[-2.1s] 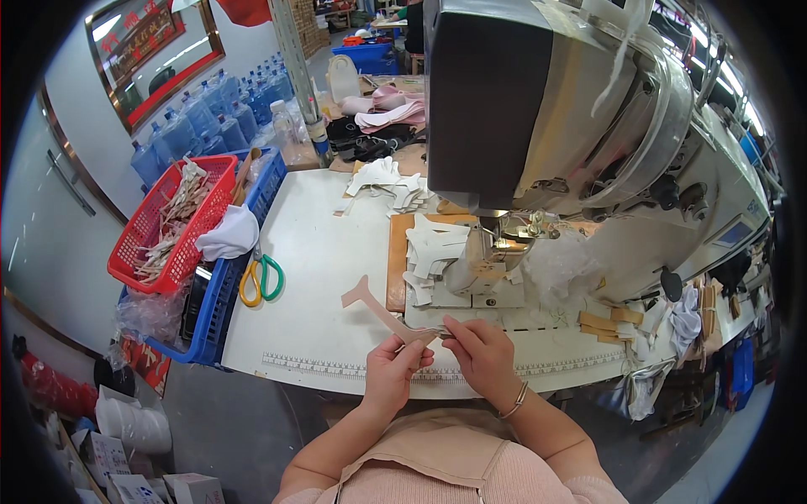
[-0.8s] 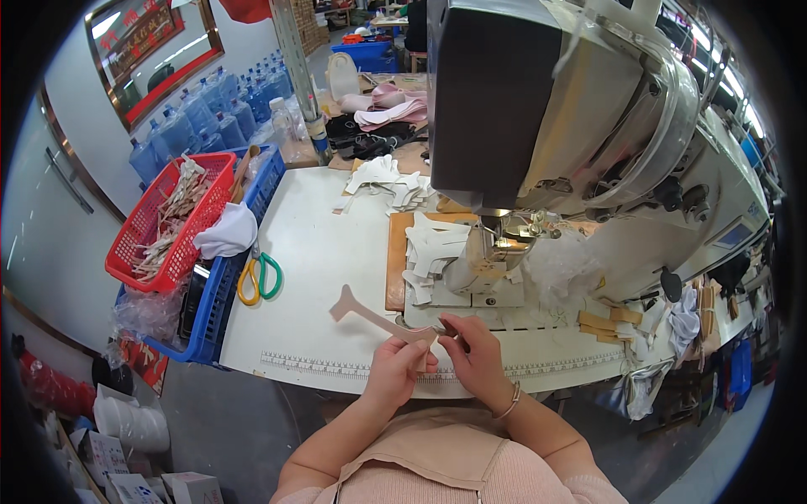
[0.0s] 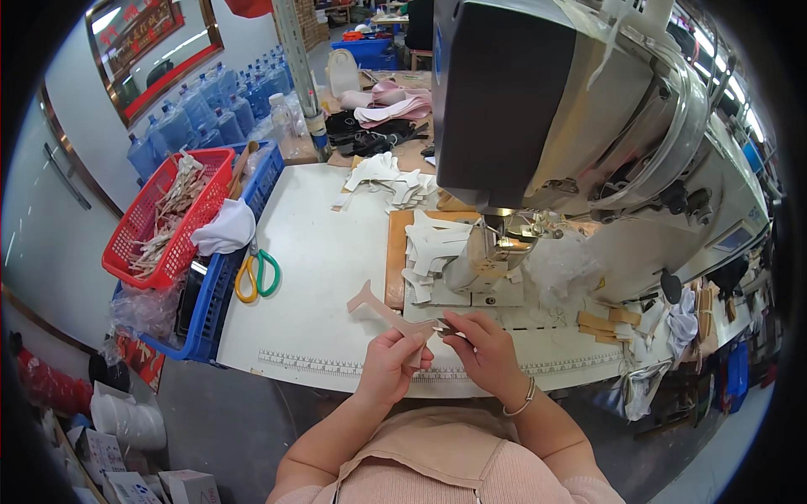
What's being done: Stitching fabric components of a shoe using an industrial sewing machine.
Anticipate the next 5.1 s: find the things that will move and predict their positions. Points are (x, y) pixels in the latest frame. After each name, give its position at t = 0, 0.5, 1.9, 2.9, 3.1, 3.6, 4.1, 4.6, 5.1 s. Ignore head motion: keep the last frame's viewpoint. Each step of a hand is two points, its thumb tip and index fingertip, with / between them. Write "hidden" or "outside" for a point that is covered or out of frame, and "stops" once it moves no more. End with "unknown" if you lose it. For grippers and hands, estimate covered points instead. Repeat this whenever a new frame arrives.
beige Y-shaped fabric piece: (391, 316) (395, 317) (401, 313) (464, 284) (451, 280) (462, 264) (482, 247) stops
small thread snips: (450, 331) (440, 334) (446, 340) (551, 270) (581, 259) (528, 262) (519, 264) (514, 269) (512, 267)
left hand: (417, 333)/(424, 328) (420, 344)/(428, 339) (424, 346)/(432, 340) (460, 254)/(475, 252) (461, 246)/(474, 244) (461, 253)/(481, 244) (460, 243)/(475, 241) stops
right hand: (448, 340)/(448, 315) (450, 345)/(440, 325) (450, 348)/(443, 331) (562, 232)/(549, 233) (567, 241)/(561, 238) (510, 250)/(507, 232) (509, 254)/(507, 229) (517, 262)/(503, 232) (516, 259)/(506, 231)

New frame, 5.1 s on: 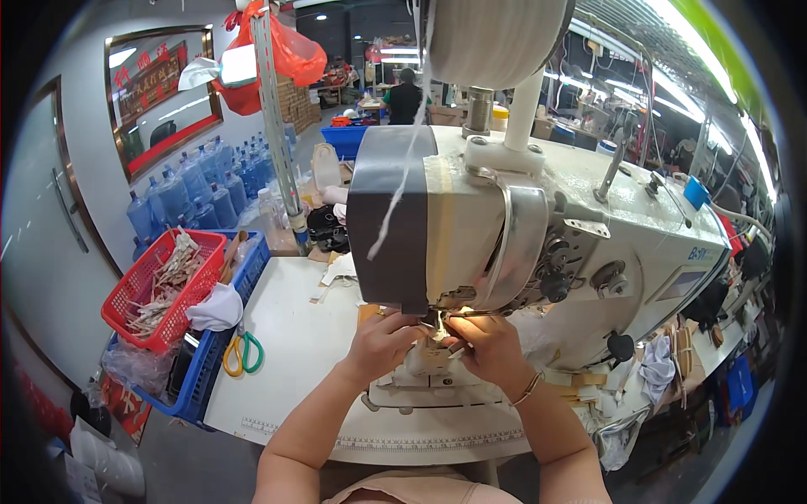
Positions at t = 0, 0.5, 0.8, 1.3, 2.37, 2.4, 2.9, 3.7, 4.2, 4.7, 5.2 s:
beige Y-shaped fabric piece: (429, 334) (428, 333) (428, 332) (425, 328) (396, 345) (394, 354) (423, 366) (449, 357) (461, 356) (457, 352) (453, 354)
small thread snips: (459, 352) (459, 350) (458, 348) (459, 349) (468, 350) (468, 349) (471, 347) (477, 359) (487, 351) (481, 349) (475, 352)
left hand: (413, 334)/(423, 332) (413, 333)/(423, 333) (412, 332)/(421, 331) (413, 323)/(417, 323) (418, 320)/(417, 317) (419, 327)/(417, 322) (420, 326)/(415, 315) (422, 336)/(416, 328) (430, 341)/(421, 331) (425, 334)/(418, 324) (420, 326)/(417, 315)
right hand: (464, 344)/(451, 321) (462, 342)/(451, 321) (458, 342)/(452, 320) (454, 341)/(449, 318) (447, 339)/(453, 317) (447, 340)/(453, 317) (450, 343)/(456, 322) (451, 362)/(451, 368) (460, 354)/(461, 362) (456, 350)/(458, 359) (450, 351)/(451, 360)

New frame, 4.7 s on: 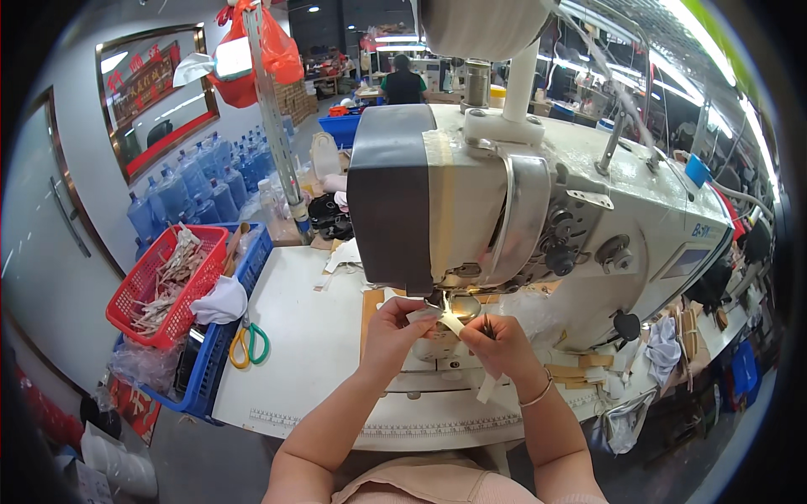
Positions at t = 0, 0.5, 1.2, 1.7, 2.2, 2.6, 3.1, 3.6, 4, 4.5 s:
beige Y-shaped fabric piece: (464, 334) (459, 336) (458, 340) (461, 351) (451, 348) (450, 346) (451, 347) (338, 336) (346, 352) (349, 352)
small thread snips: (488, 330) (482, 333) (479, 335) (478, 336) (488, 342) (480, 336) (495, 346) (432, 371) (409, 369) (411, 371)
left hand: (431, 316)/(423, 306) (426, 308)/(422, 297) (427, 305)/(423, 294) (437, 336)/(448, 324) (438, 332)/(450, 319) (439, 330)/(449, 317) (439, 329)/(447, 316) (350, 342)/(348, 346) (362, 360)/(359, 362) (364, 360)/(364, 362)
right hand: (463, 332)/(465, 340) (456, 333)/(458, 342) (452, 333)/(455, 340) (451, 331)/(453, 340) (462, 333)/(464, 331) (469, 330)/(458, 314) (478, 334)/(477, 325) (414, 375)/(416, 363) (399, 382)/(396, 355) (407, 381)/(407, 363)

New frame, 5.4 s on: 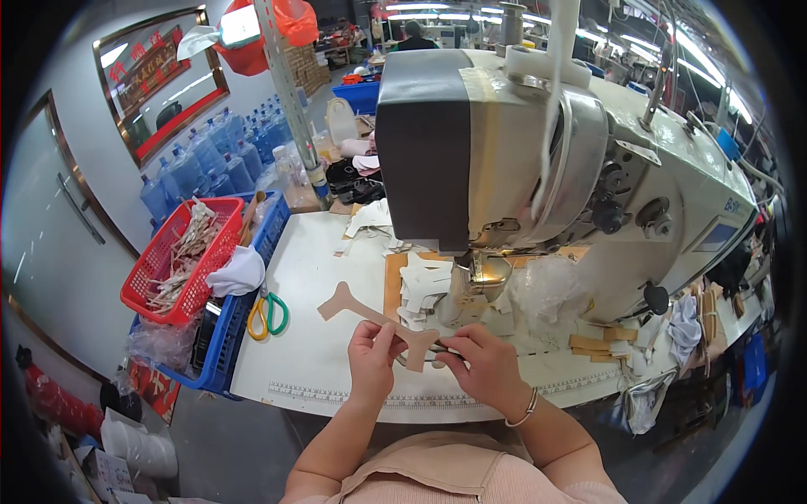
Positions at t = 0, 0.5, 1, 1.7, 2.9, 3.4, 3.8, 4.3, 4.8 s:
beige Y-shaped fabric piece: (378, 319) (416, 375) (410, 376) hidden (438, 342) hidden hidden hidden hidden
small thread snips: (449, 350) (468, 353) (447, 337) (484, 371) (497, 375) (497, 375) (497, 375) (468, 349) (441, 325)
stack of beige and white fabric pieces: (424, 285) (424, 285) (424, 285) (424, 285) (419, 284) (394, 245) (351, 286) (382, 339) (385, 356)
left hand: (386, 323)/(387, 326) (409, 357)/(411, 358) (405, 356)/(408, 357) (421, 197)/(434, 189) (424, 298)/(436, 296) (417, 225)/(413, 222) (378, 273)/(384, 254) (410, 344)/(409, 319) (411, 348)/(417, 336)
right hand: (444, 357)/(449, 347) (460, 358)/(466, 347) (446, 348)/(451, 335) (480, 378)/(483, 365) (480, 229)/(476, 211) (483, 218)/(485, 196) (514, 354)/(514, 350) (452, 357)/(452, 335) (418, 327)/(420, 309)

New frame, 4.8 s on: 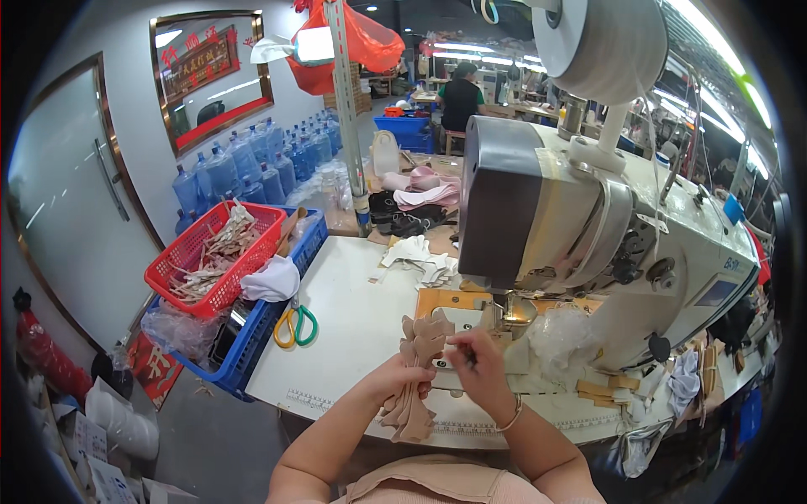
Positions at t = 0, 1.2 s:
small thread snips: (467, 354) (452, 368)
right hand: (445, 354)/(449, 338) (425, 370)/(439, 361)

